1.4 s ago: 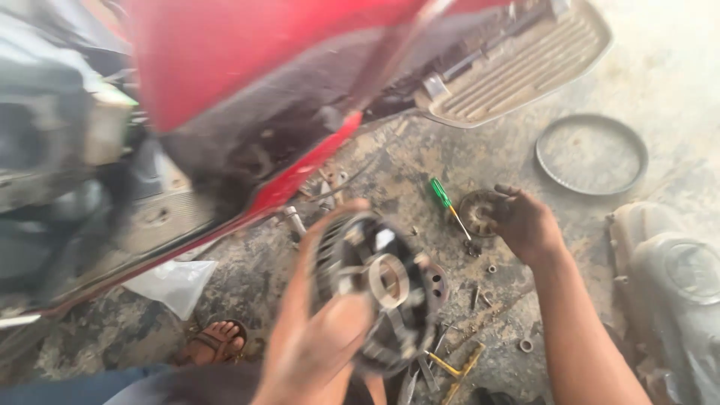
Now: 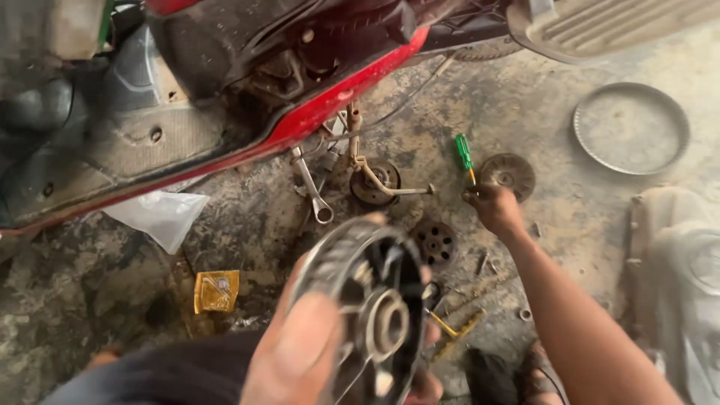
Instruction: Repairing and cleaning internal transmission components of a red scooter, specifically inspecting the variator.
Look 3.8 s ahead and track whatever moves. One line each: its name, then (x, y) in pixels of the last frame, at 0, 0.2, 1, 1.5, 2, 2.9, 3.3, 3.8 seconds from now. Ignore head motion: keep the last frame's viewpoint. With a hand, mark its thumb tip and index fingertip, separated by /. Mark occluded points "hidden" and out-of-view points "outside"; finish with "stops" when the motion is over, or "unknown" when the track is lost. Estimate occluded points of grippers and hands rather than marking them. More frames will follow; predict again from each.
black ribbed variator pulley: hidden outside outside (352, 382) (350, 388) (383, 372) (383, 378) (405, 393)
right hand: (470, 196)/(470, 190) (484, 225)/(486, 219) (489, 279)/(489, 276) (529, 285)/(522, 267) (502, 306)/(511, 292) (471, 336)/(475, 329) (555, 331)/(560, 320) (546, 381)/(533, 338)

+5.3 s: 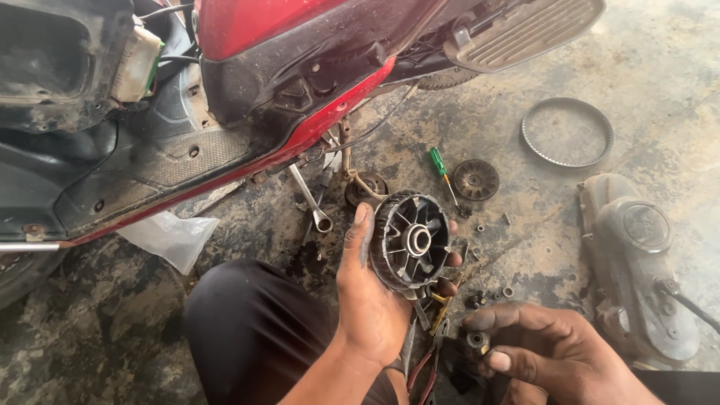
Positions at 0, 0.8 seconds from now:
small variator roller weight: (477, 340) (465, 351)
right hand: (502, 361)/(482, 326) (485, 380)/(468, 362)

